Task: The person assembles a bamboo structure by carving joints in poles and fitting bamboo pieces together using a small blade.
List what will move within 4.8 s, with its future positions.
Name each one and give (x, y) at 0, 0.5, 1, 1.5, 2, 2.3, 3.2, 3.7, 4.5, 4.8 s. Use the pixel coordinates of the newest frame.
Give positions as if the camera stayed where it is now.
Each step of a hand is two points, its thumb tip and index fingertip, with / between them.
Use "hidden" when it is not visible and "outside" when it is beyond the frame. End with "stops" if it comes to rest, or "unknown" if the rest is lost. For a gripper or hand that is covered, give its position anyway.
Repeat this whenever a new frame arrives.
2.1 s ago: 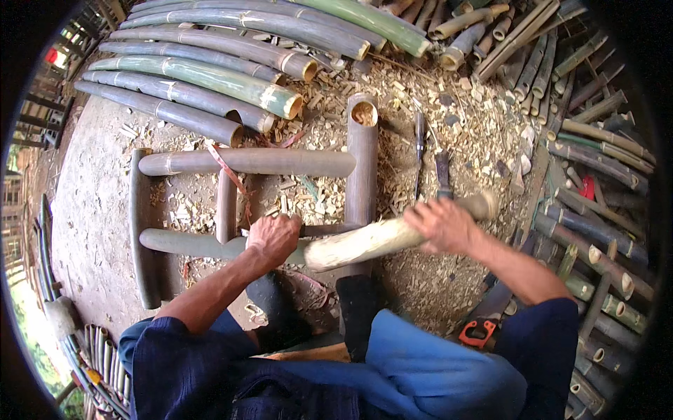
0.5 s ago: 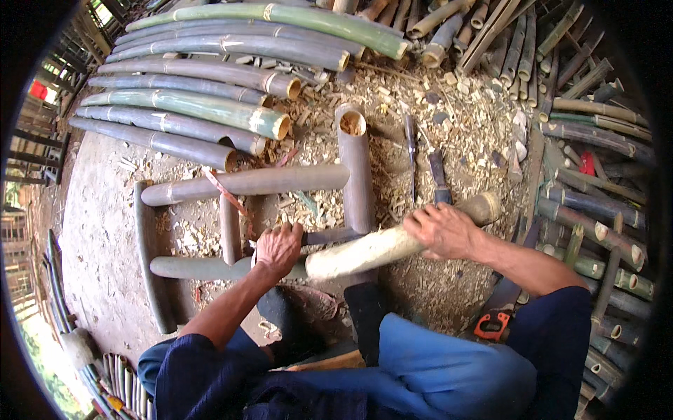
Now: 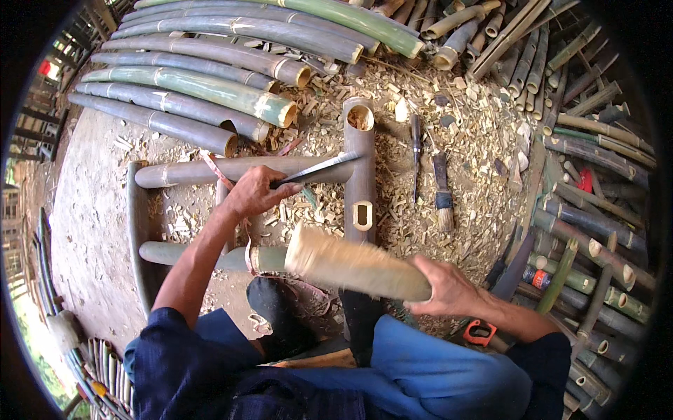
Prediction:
pale bamboo mallet: (379, 273) (436, 205) (403, 205) (433, 197) (380, 250) (381, 276) (377, 272) (415, 170) (407, 206) (413, 199)
straight dark-handled knife: (300, 175) (307, 198) (311, 198) (307, 226) (303, 235) (303, 235) (303, 231) (307, 187) (309, 200) (307, 203)
left hand: (300, 187)/(283, 193) (303, 205)/(280, 202) (308, 205)/(278, 201) (293, 230)/(285, 219) (281, 237)/(279, 236) (281, 238)/(280, 234) (282, 231)/(281, 227) (306, 201)/(288, 203) (303, 207)/(279, 204) (303, 210)/(276, 206)
right hand: (412, 307)/(409, 268) (426, 249)/(444, 206) (400, 254)/(414, 218) (431, 241)/(434, 193) (411, 256)/(399, 222) (406, 261)/(385, 234) (404, 252)/(384, 233) (417, 210)/(427, 165) (405, 249)/(419, 197) (407, 246)/(421, 191)

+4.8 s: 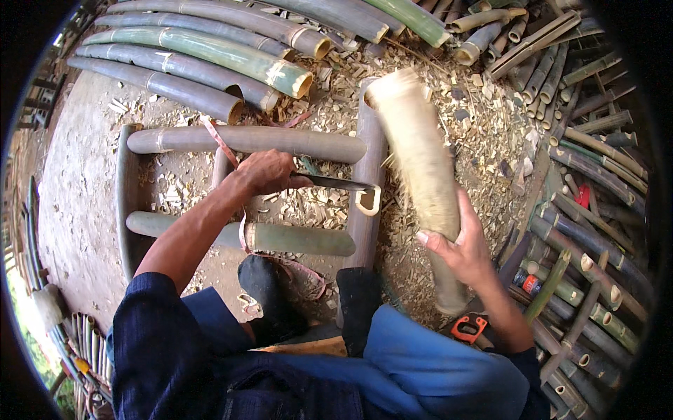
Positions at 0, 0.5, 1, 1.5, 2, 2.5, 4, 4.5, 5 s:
pale bamboo mallet: (431, 189) (442, 189) (399, 227) (404, 190) (465, 197) (444, 228) (469, 229) (451, 225) (446, 234)
straight dark-handled knife: (313, 180) (309, 212) (302, 204) (289, 187) (334, 183) (335, 182) (333, 184) (324, 213) (325, 215)
left hand: (309, 187)/(279, 180) (300, 212)/(292, 199) (281, 203)/(282, 199) (292, 203)/(288, 195) (335, 186)/(305, 188) (334, 188)/(306, 189) (331, 188)/(305, 182) (311, 218)/(303, 206) (302, 213)/(301, 211)
right hand: (420, 237)/(439, 182) (430, 238)/(439, 189) (419, 228)/(404, 200) (422, 203)/(418, 168) (457, 217)/(466, 187) (443, 256)/(456, 218) (463, 252)/(456, 233) (440, 259)/(452, 219) (459, 250)/(453, 217)

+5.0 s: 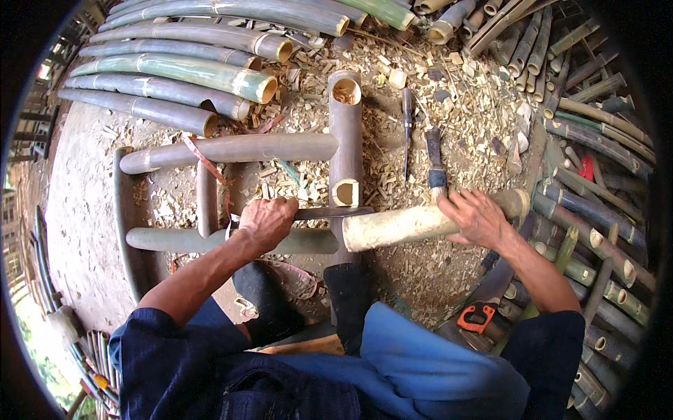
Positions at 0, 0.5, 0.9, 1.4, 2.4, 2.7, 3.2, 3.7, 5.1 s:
pale bamboo mallet: (434, 220) (431, 226) (449, 206) (441, 218) (453, 199) (443, 219) (424, 230) (442, 219) (435, 199)
straight dark-handled knife: (307, 214) (307, 212) (309, 208) (308, 207) (316, 183) (317, 185) (308, 211) (309, 208) (296, 181)
left hand: (284, 215)/(283, 213) (282, 214)/(282, 209) (283, 213)/(284, 206) (283, 210)/(284, 203) (313, 190)/(288, 189) (310, 194)/(288, 189) (287, 213)/(285, 208) (284, 214)/(286, 205) (290, 188)/(267, 187)
right hand: (451, 236)/(438, 201) (449, 223)/(442, 200) (464, 226)/(458, 196) (461, 222)/(457, 193) (439, 243)/(453, 208) (443, 253)/(455, 216) (440, 253)/(444, 211) (457, 238)/(447, 202) (431, 234)/(449, 191)

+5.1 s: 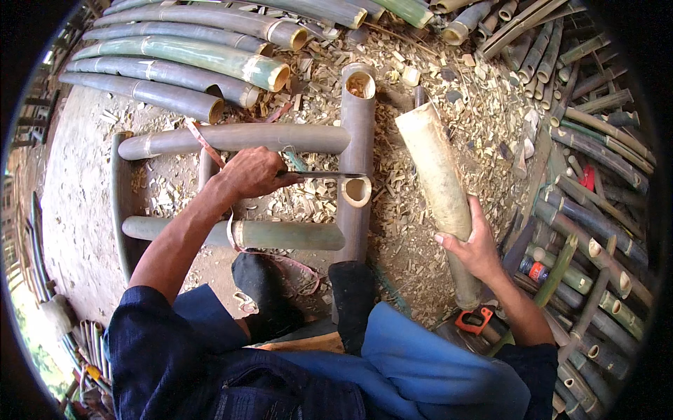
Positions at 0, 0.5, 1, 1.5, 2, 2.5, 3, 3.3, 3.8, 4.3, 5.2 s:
pale bamboo mallet: (447, 202) (413, 200) (404, 217) (396, 202) (387, 215) (381, 216) (399, 143) (384, 195) (371, 220) (378, 241) (430, 241)
straight dark-handled knife: (305, 174) (302, 172) (301, 177) (292, 206) (295, 202) (295, 200) (299, 172) (299, 183) (295, 191) (291, 198) (313, 200)
left hand: (299, 181)/(274, 178) (295, 178)/(275, 173) (293, 185)/(269, 178) (275, 209)/(272, 203) (271, 206)/(272, 199) (273, 203)/(273, 197) (297, 185)/(278, 190) (294, 187)/(268, 187) (274, 207)/(283, 181) (267, 201)/(280, 176) (298, 206)/(311, 178)
right hand: (441, 235)/(460, 194) (412, 244)/(430, 196) (410, 249)/(422, 196) (412, 240)/(413, 186) (410, 227)/(387, 189) (402, 233)/(379, 198) (410, 189)/(422, 142) (396, 225)/(408, 192) (400, 246)/(394, 198) (407, 241)/(382, 209) (450, 249)/(450, 211)

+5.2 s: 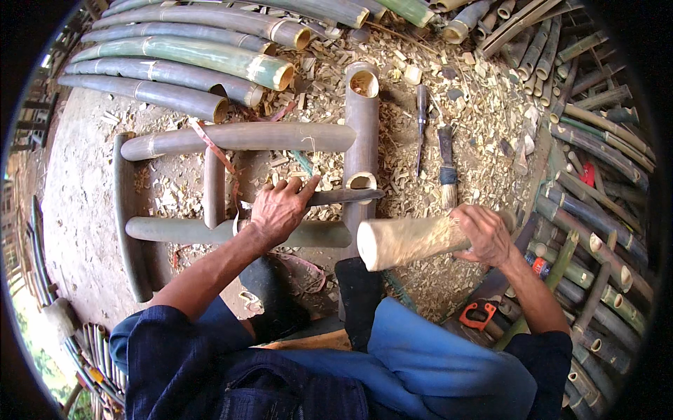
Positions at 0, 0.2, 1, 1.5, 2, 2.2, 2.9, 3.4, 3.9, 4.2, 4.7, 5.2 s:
pale bamboo mallet: (435, 236) (450, 205) (441, 231) (444, 239) (420, 291) (421, 263) (421, 263) (421, 263) (421, 263) (494, 245) (492, 237) (492, 237)
straight dark-handled knife: (319, 197) (323, 196) (336, 181) (337, 227) (470, 220) (476, 240) (495, 227) (496, 213) (485, 201) stops
curved knife with wrapped wooden handle: (447, 164) (447, 164) (447, 164) (447, 164) (447, 164) (447, 164) (447, 164) (447, 164) (447, 164) (447, 164) (447, 164) (460, 214)
left hand: (304, 205)/(316, 176) (309, 202)/(315, 181) (330, 187)/(300, 186) (317, 219)/(307, 209) (449, 237)/(432, 205) (401, 216)/(389, 188) (141, 305)/(131, 256) (184, 289)/(171, 255) (172, 278)/(164, 250) (150, 295)/(141, 264) (183, 277)/(186, 232) (405, 229)/(426, 202)
right hand: (454, 244)/(454, 207) (458, 231)/(469, 196) (431, 249)/(449, 215) (428, 263)/(454, 226) (422, 256)/(435, 230) (454, 238)/(459, 233) (403, 274)/(422, 250) (406, 276)/(429, 258) (434, 253)/(455, 243) (457, 224)/(477, 220) (448, 168)/(462, 159) (460, 196)/(451, 198)

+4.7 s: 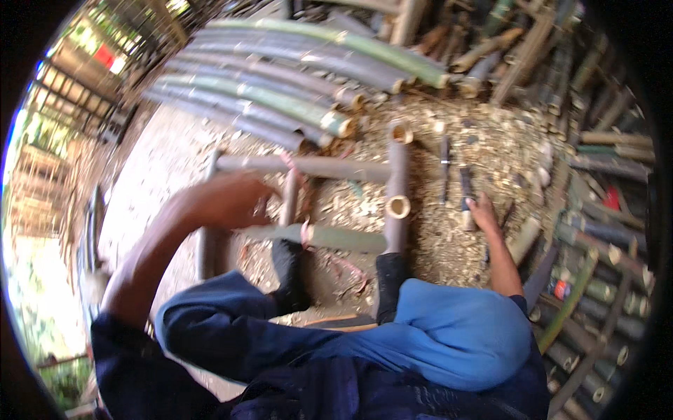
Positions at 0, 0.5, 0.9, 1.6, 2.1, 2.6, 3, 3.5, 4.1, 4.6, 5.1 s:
curved knife with wrapped wooden handle: (467, 194) (472, 229) (437, 236) (441, 252) (424, 265) (424, 208) (417, 183) (430, 214) (421, 212) (402, 244) (368, 228)
left hand: (270, 220)/(277, 198) (414, 216)/(427, 199) (447, 262)/(473, 238) (359, 186)/(363, 189) (431, 209)/(461, 165) (433, 217)/(450, 185) (422, 193)/(397, 157) (440, 227)/(437, 177) (445, 214)/(429, 176) (413, 240)/(429, 205) (345, 234)/(342, 223)
right hand: (470, 200)/(483, 192) (472, 214)/(466, 218) (419, 250)/(417, 248) (435, 243)/(432, 248) (418, 250)/(412, 244) (432, 218)/(434, 210) (416, 191)/(423, 188) (426, 223)/(424, 217) (430, 223)/(428, 216) (397, 222)/(390, 213) (384, 223)/(371, 225)

